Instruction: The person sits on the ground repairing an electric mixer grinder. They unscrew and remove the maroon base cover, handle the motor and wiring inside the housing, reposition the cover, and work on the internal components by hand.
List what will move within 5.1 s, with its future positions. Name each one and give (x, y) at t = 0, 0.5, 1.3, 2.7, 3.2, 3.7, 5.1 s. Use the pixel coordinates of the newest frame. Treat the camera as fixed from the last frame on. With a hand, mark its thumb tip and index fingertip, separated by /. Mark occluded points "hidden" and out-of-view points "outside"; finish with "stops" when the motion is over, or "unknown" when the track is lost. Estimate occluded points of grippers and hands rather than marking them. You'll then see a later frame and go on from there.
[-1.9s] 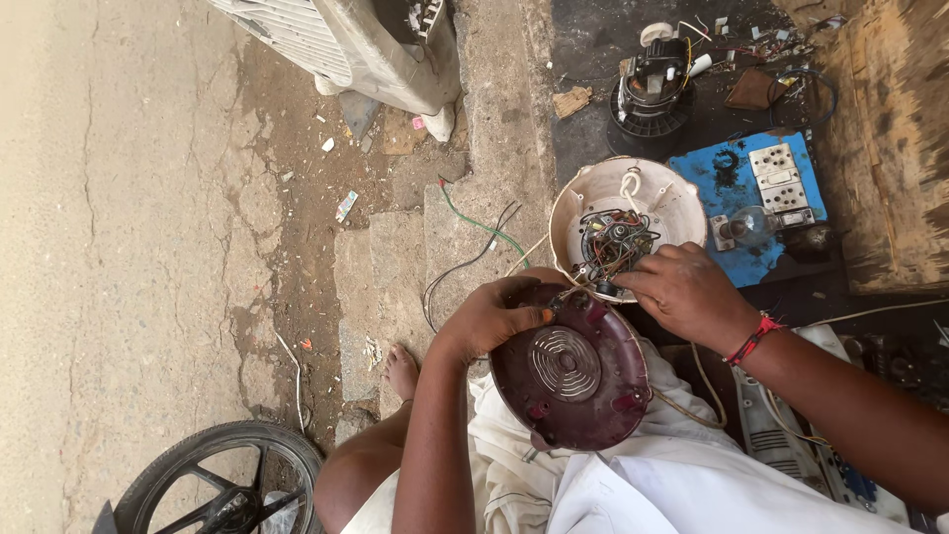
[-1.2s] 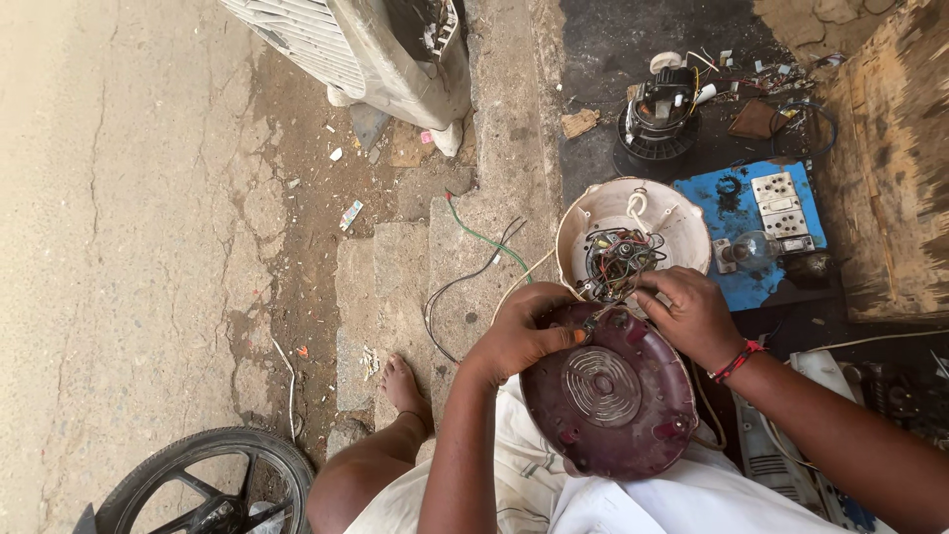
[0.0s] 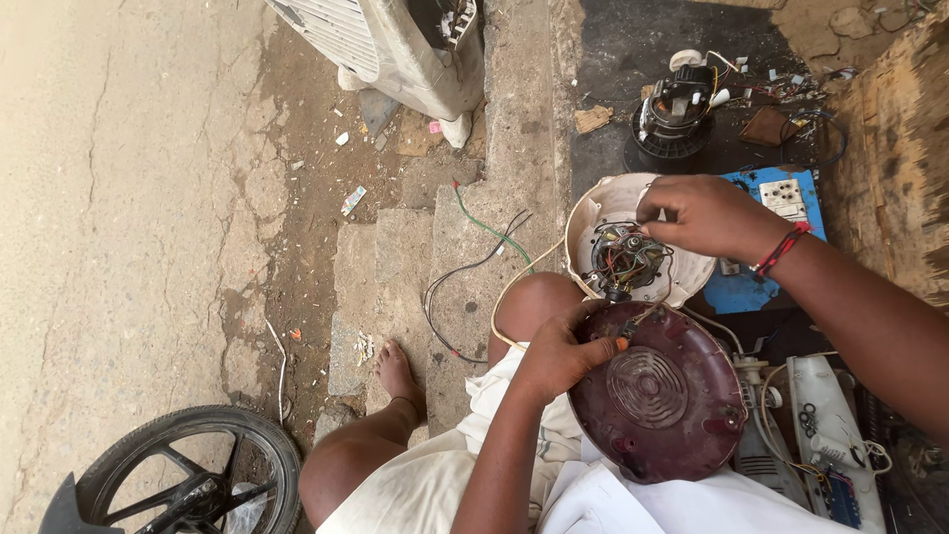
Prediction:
maroon round base cover: (655, 392) (720, 361) (729, 348) (715, 343) (709, 336) (702, 350) (691, 346)
tangled bunch of thin motor wires: (633, 258) (641, 253) (651, 261) (647, 263) (640, 265) (621, 270) (633, 277)
left hand: (624, 346)/(610, 305) (682, 349)/(640, 300) (709, 374)/(657, 321) (721, 405)/(677, 341) (712, 402)/(680, 351) (711, 399)/(675, 350) (697, 405)/(665, 349)
right hand: (644, 231)/(641, 219) (667, 204)/(666, 198) (723, 237)/(717, 228) (735, 254)/(731, 244) (746, 276)/(722, 268) (647, 294)/(634, 289) (661, 283)/(660, 272)

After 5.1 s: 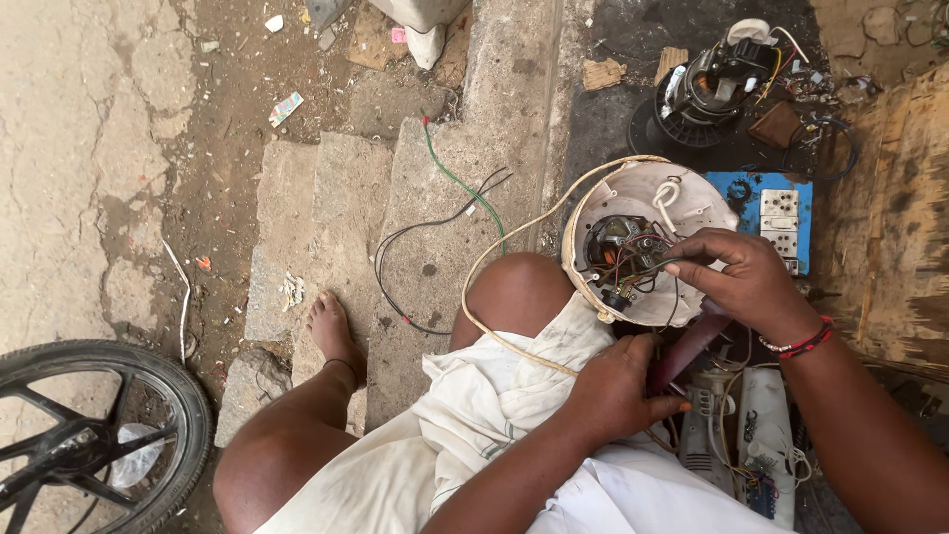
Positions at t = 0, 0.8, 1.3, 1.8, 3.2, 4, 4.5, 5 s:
maroon round base cover: (694, 347) (674, 342) stops
left hand: (684, 409)/(657, 342) (572, 391)/(551, 342) (368, 338)/(342, 305) (383, 350)/(365, 320) (394, 351)/(373, 325) (394, 351)/(377, 324) (393, 350)/(376, 326) (386, 356)/(366, 329)
right hand: (673, 270)/(673, 256) (686, 242)/(676, 235) (739, 219)/(739, 213) (744, 203)/(746, 191) (703, 196)/(702, 186) (696, 195)/(695, 192) (699, 194)/(696, 189) (744, 227)/(738, 222)

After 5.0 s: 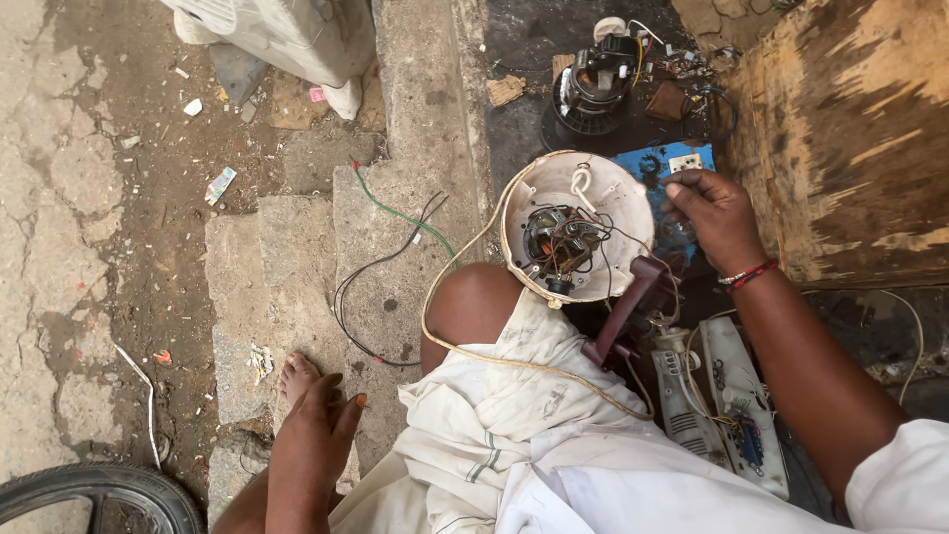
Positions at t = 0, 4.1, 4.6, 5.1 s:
left hand: (359, 399)/(334, 377) (388, 339)/(372, 333) (385, 344)/(369, 335) (363, 357)/(343, 338)

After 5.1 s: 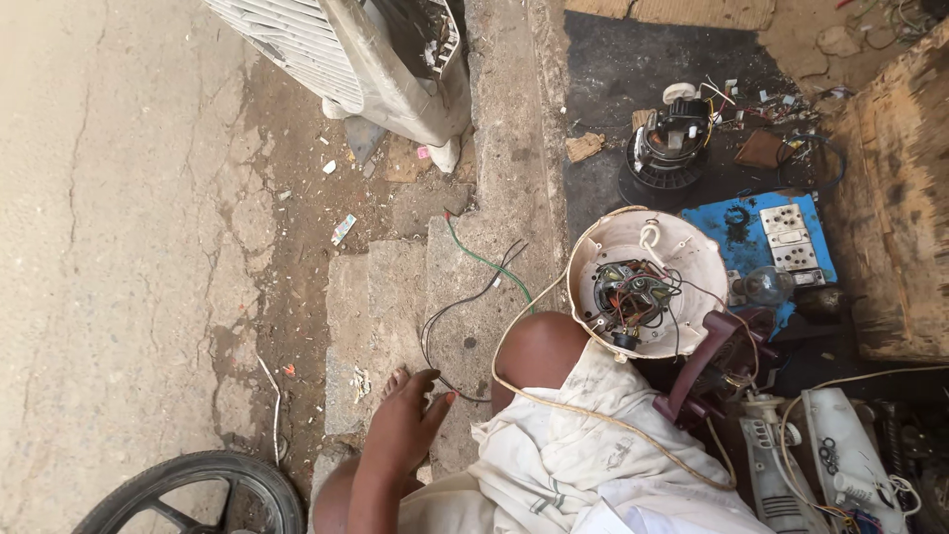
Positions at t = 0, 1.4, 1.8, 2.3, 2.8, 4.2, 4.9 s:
left hand: (448, 398)/(431, 376) (436, 399)/(417, 378) (436, 399)/(419, 385) (439, 399)/(420, 384) (439, 400)/(419, 384) (432, 408)/(417, 391) (430, 411)/(412, 394)
right hand: (923, 382)/(926, 385) (673, 213)/(682, 216) (663, 237)/(672, 228) (658, 239)/(673, 233) (661, 233)/(675, 226) (732, 224)/(739, 215) (775, 246)/(784, 238)

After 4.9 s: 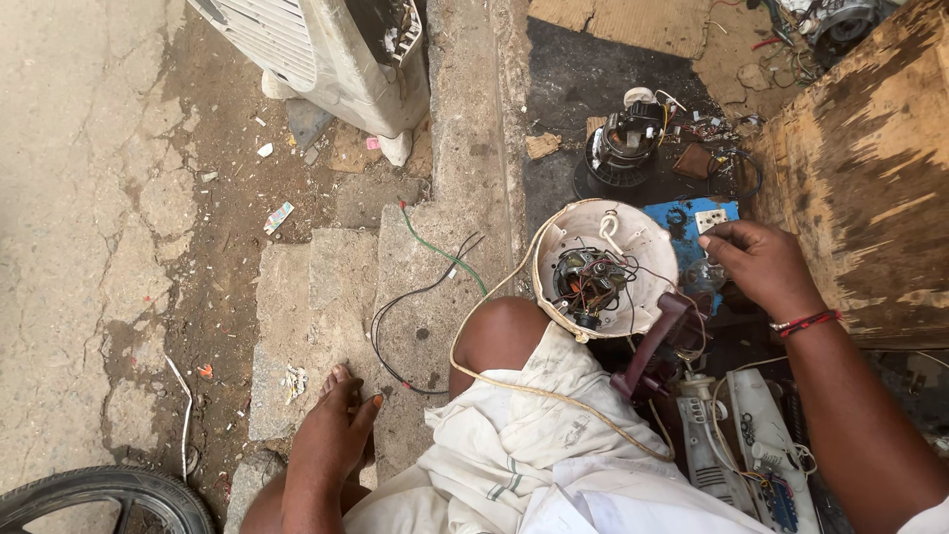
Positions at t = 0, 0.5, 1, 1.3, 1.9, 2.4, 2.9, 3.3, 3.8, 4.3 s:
right hand: (706, 243)/(712, 237) (719, 259)/(720, 253) (709, 273)/(708, 264) (708, 279)/(707, 269) (709, 263)/(709, 254) (633, 235)/(626, 223) (604, 228)/(591, 230) (609, 229)/(602, 225) (628, 225)/(625, 213) (632, 218)/(634, 210)

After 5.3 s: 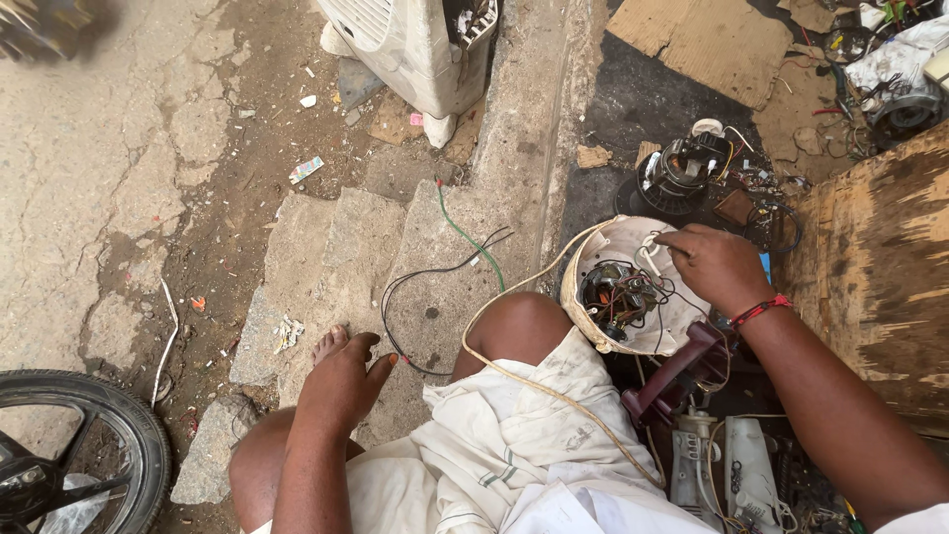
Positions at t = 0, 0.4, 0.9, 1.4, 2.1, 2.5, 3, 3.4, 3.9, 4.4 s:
left hand: (393, 360)/(374, 337) (394, 359)/(374, 340) (393, 359)/(374, 340) (395, 357)/(375, 338) (386, 362)/(368, 343) (381, 365)/(363, 345) (374, 362)/(360, 342) stops
right hand: (672, 252)/(659, 241) (652, 257)/(634, 248) (657, 260)/(637, 250) (689, 248)/(677, 234) (686, 251)/(681, 242) (729, 271)/(728, 260) (687, 263)/(684, 251) (664, 241)/(658, 231) (778, 300)/(779, 291) (800, 426)/(809, 427)

